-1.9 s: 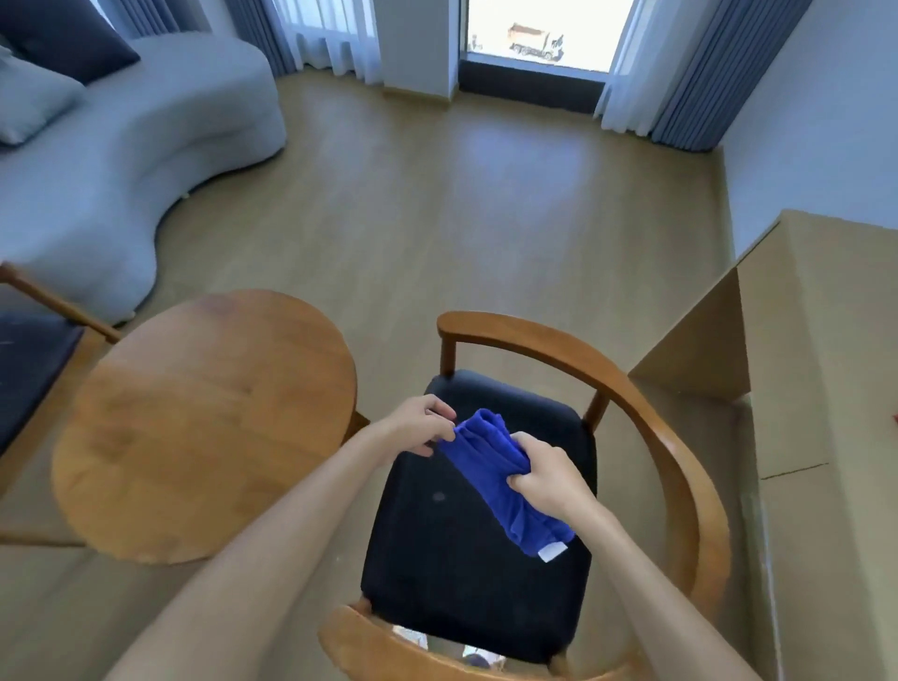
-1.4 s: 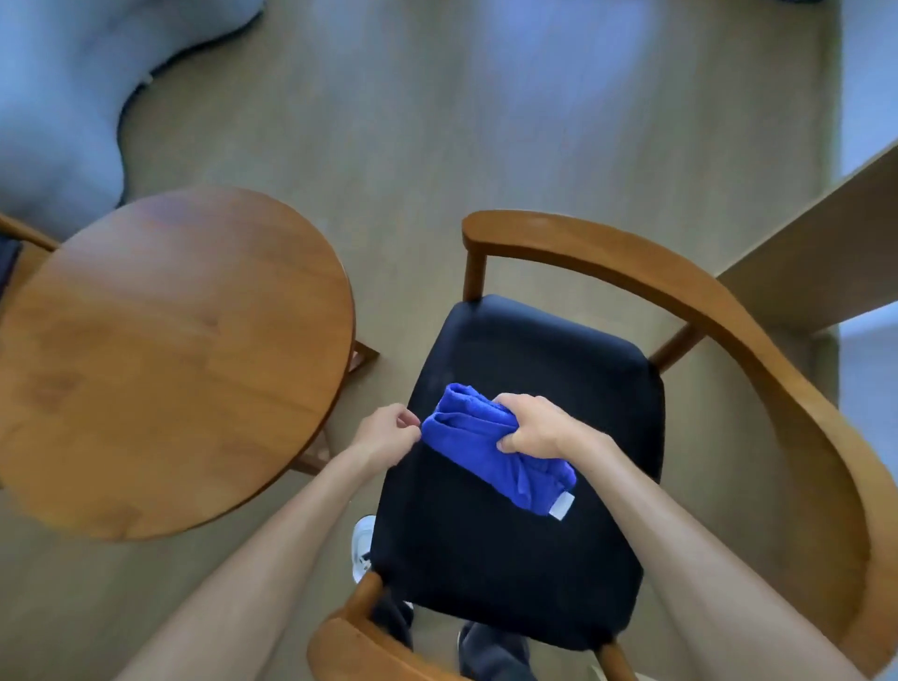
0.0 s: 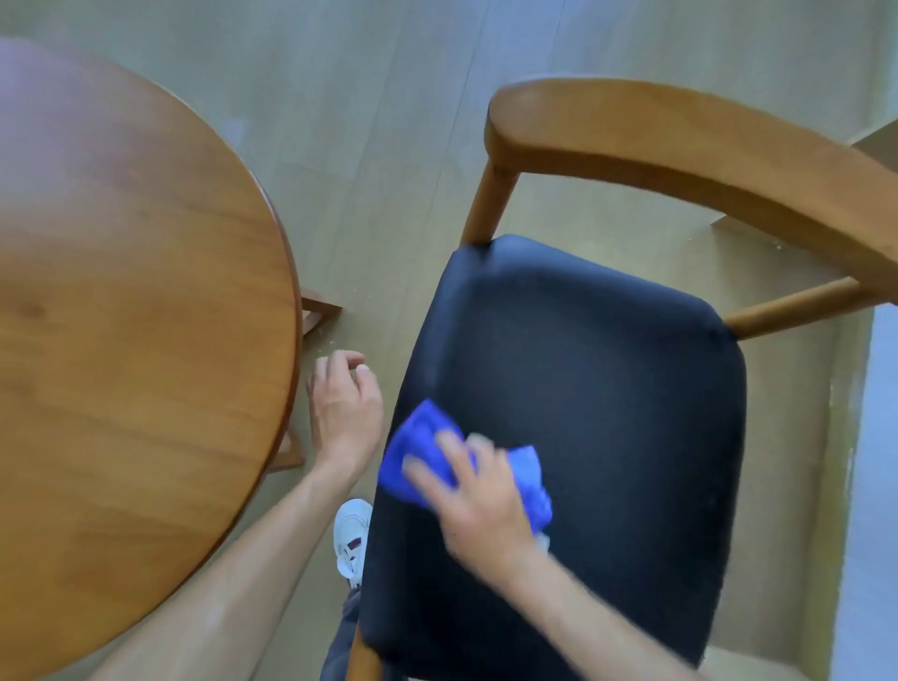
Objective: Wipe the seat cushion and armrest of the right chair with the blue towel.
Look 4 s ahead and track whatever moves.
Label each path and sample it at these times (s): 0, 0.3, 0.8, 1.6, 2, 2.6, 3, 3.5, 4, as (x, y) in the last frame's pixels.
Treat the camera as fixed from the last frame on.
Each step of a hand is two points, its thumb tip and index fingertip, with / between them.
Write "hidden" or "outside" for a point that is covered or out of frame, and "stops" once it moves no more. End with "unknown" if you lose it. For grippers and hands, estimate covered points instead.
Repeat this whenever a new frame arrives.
blue towel with white tag: (463, 470) (513, 358) (464, 394) (549, 385) (659, 349) (563, 324) (633, 357) (740, 420) (662, 440)
left hand: (356, 367)/(363, 361) (378, 355)/(386, 348) (374, 339)/(384, 335) (568, 392)/(561, 342) (676, 361)/(703, 325) (588, 310)/(588, 276) (503, 308)/(490, 267) (501, 341)/(490, 296) (501, 339)/(490, 293)
right hand: (461, 489)/(421, 463) (522, 365)/(476, 346) (462, 406)/(416, 387) (643, 444)/(659, 407) (647, 440)/(669, 409) (641, 443)/(657, 407) (608, 316)/(660, 284) (733, 407)/(720, 363) (647, 418)/(651, 372)

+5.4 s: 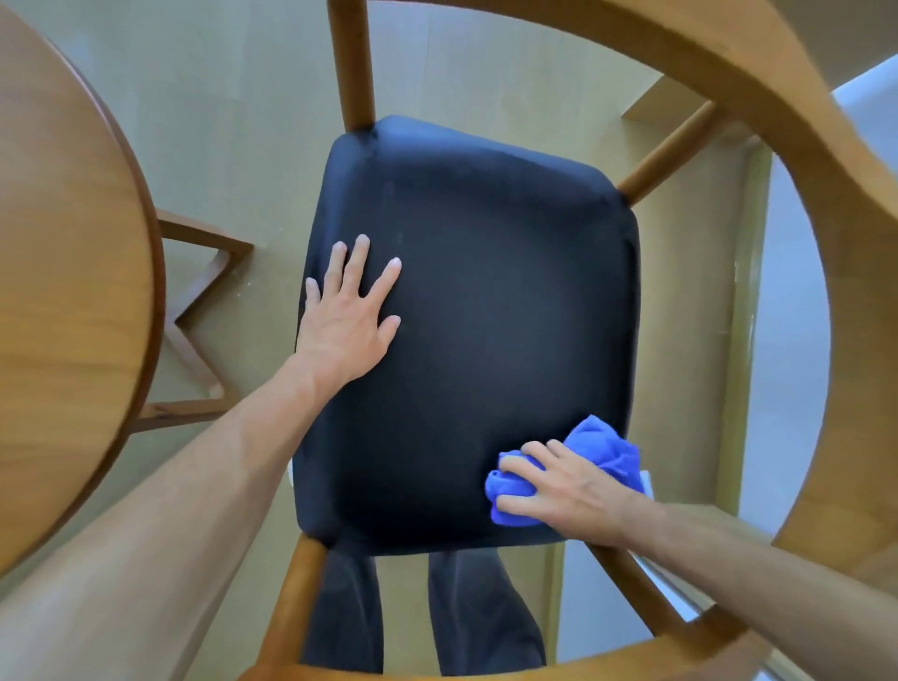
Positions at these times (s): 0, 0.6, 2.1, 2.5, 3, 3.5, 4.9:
blue towel with white tag: (565, 470) (569, 426) (606, 209) (547, 232) (391, 403) (357, 425) (618, 475)
left hand: (394, 313)/(389, 256) (438, 318)/(398, 272) (436, 325)/(410, 246) (438, 314)/(419, 233) (254, 251)/(262, 245) (263, 260)/(270, 242) (372, 341)/(363, 301)
right hand: (549, 485)/(513, 491) (567, 437)/(521, 440) (600, 187)/(601, 151) (537, 202)/(565, 167) (396, 423)/(341, 412) (354, 453)/(310, 436) (616, 487)/(609, 450)

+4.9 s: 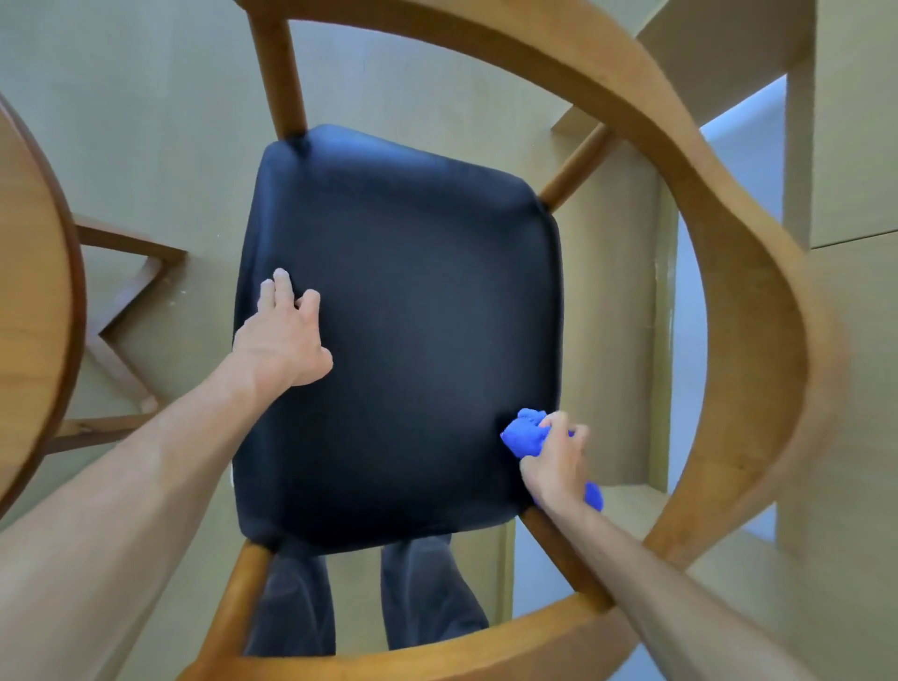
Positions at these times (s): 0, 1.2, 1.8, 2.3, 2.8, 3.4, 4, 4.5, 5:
blue towel with white tag: (549, 455) (429, 353) (485, 209) (482, 241) (369, 454) hidden hidden hidden hidden
left hand: (312, 341)/(302, 303) (287, 345)/(297, 295) (271, 330)/(300, 300) (324, 345)/(307, 299) (310, 352)/(300, 303) unknown
right hand: (547, 466)/(540, 433) (409, 376)/(431, 326) (469, 204)/(492, 169) (484, 238)/(483, 195) (360, 458)/(352, 407) unknown

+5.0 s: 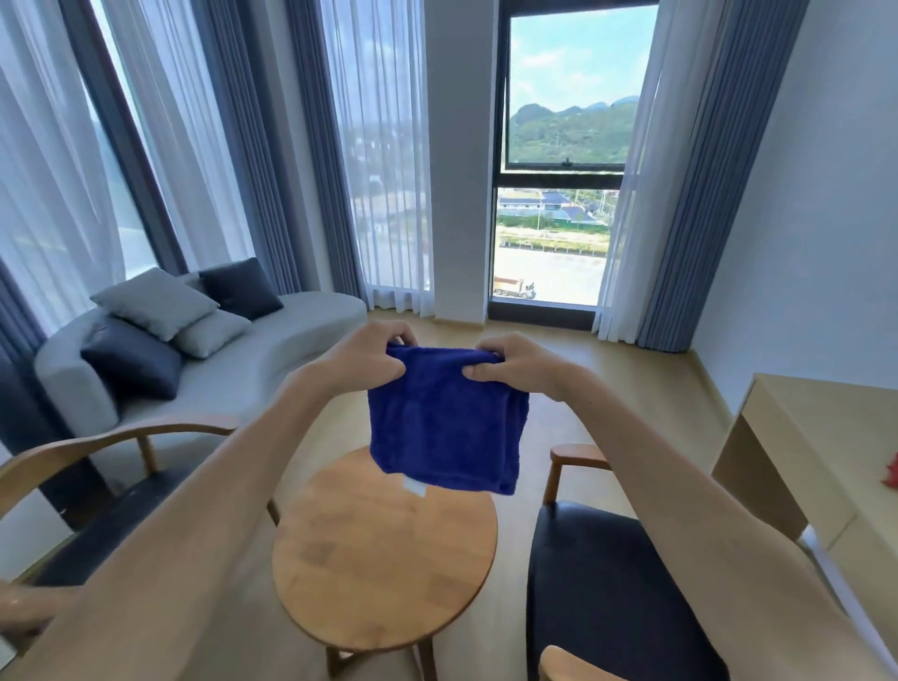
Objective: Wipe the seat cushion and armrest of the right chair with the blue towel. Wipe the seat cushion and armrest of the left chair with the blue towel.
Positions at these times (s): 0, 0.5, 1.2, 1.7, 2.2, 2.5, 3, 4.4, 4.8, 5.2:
blue towel with white tag: (446, 418) (419, 425) (423, 414) (424, 404) (417, 405) (416, 394) (417, 351) (171, 504) outside outside
left hand: (393, 367)/(418, 356) (405, 364)/(401, 369) (403, 355)/(401, 367) (408, 345)/(405, 361) (407, 338)/(389, 356) (394, 327)/(403, 337) (412, 381)/(405, 351) (148, 453)/(146, 446) (3, 453)/outside (9, 440)/outside
right hand: (462, 364)/(463, 372) (444, 360)/(437, 360) (446, 355)/(450, 361) (443, 347)/(448, 354) (441, 337)/(440, 346) (384, 343)/(402, 351) (438, 309)/(429, 293) (147, 483)/(168, 456) outside/(23, 453) outside

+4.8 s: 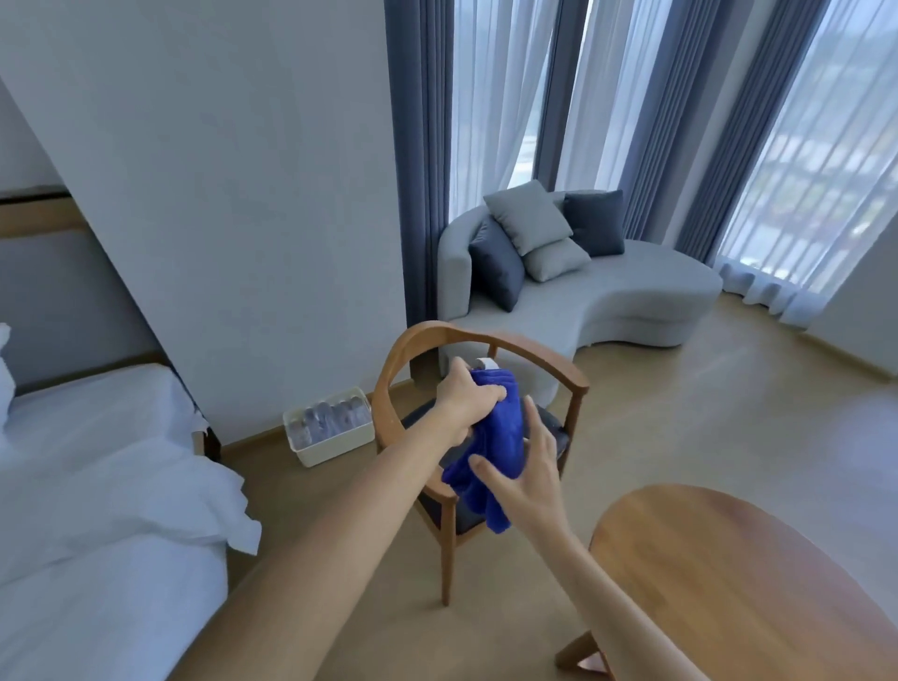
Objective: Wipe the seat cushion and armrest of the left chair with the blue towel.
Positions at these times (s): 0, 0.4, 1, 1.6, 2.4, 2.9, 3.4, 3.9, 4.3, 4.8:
blue towel with white tag: (488, 442) (457, 372) (466, 346) (463, 362) (503, 393) (514, 393) (456, 425) (528, 396) (422, 405) (439, 406)
left hand: (501, 385)/(477, 366) (466, 342)/(447, 337) (476, 306)/(473, 319) (455, 320)/(460, 313) (485, 341)/(491, 323) stops
right hand: (471, 456)/(522, 398) (438, 379)/(464, 343) (456, 343)/(475, 329) (458, 366)/(471, 352) (501, 398)/(513, 388) (500, 400)/(511, 384) (448, 430)/(451, 419) (525, 389)/(535, 384) (421, 403)/(416, 404) (438, 409)/(439, 399)

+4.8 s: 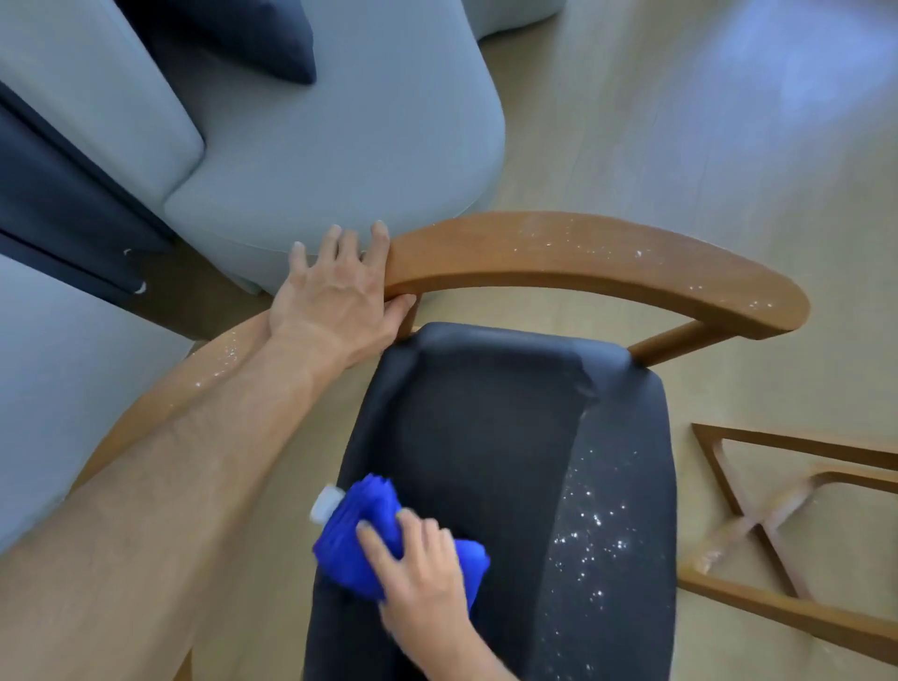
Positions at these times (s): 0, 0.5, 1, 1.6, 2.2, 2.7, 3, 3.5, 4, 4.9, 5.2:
blue towel with white tag: (393, 550) (640, 437) (653, 441) (686, 526) (413, 553) outside outside outside outside outside (438, 615)
left hand: (413, 289)/(375, 219) (416, 288)/(371, 219) (415, 288)/(372, 227) (430, 296)/(368, 243) (363, 364)/(356, 279) (333, 392)/(350, 307) (327, 395)/(347, 309) (331, 397)/(345, 309) (334, 397)/(349, 309) (342, 392)/(351, 308) (344, 390)/(354, 310)
right hand: (396, 561)/(373, 528) (627, 450)/(633, 401) (650, 452)/(653, 406) (684, 531)/(704, 495) (405, 596)/(389, 548) outside outside outside outside outside (443, 633)/(406, 597)

